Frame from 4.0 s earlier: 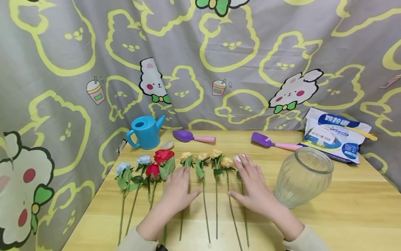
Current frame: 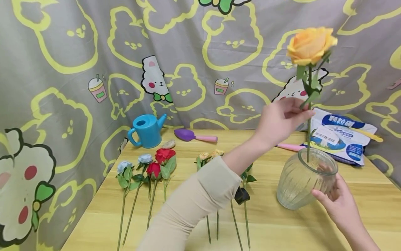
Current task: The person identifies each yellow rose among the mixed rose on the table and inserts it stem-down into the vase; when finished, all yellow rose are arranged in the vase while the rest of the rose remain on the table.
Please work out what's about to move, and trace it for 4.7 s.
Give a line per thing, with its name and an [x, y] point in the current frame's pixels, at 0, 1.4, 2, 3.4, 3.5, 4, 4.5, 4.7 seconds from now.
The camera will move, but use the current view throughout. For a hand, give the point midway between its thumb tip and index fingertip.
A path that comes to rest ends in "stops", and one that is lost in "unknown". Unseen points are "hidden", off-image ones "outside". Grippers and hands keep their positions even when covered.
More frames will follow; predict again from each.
yellow rose: [311, 47] [312, 123] [333, 130] stops
yellow rose: [204, 157] [204, 157] [204, 157] [204, 157] [204, 157] [204, 157] [204, 150] [209, 131]
left hand: [314, 115] [311, 145] [278, 143] [209, 190] [209, 190] [206, 186] [207, 176] [213, 163]

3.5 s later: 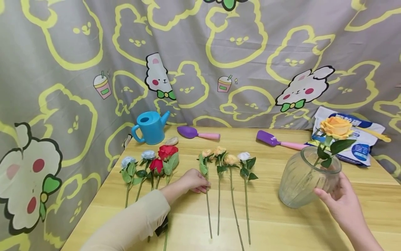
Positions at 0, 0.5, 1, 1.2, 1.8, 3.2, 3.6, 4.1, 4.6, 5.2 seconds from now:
yellow rose: [207, 154] [206, 155] [206, 148] [211, 129] [225, 67] [293, 99] [306, 119] [310, 129] stops
left hand: [211, 187] [208, 183] [209, 174] [215, 160] [242, 112] [308, 144] [310, 141] [306, 144] [239, 151] [217, 186]

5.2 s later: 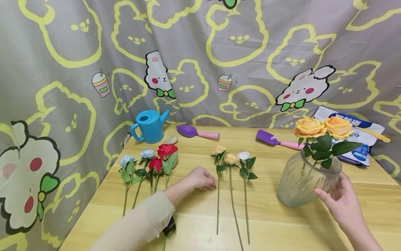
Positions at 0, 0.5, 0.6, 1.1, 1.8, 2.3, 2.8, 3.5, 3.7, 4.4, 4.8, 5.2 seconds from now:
yellow rose: [219, 151] [220, 151] [220, 151] [218, 131] [231, 68] [253, 32] [290, 69] [307, 98] [299, 101] [284, 106] [299, 118] [311, 127]
left hand: [216, 185] [222, 186] [222, 185] [226, 168] [254, 121] [294, 99] [310, 129] [314, 153] [310, 149] [294, 137] [301, 136] [310, 147]

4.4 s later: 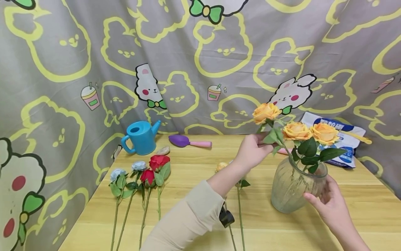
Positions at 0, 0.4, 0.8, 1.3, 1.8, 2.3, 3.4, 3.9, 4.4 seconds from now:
yellow rose: [266, 113] [280, 124] [292, 131] stops
yellow rose: [221, 167] [221, 167] [221, 167] [221, 167] [221, 167] [223, 167] [229, 73] [244, 80] [274, 108]
left hand: [280, 142] [287, 141] [296, 151] [277, 154] [218, 184] [227, 188] [254, 104] [266, 106] [287, 133]

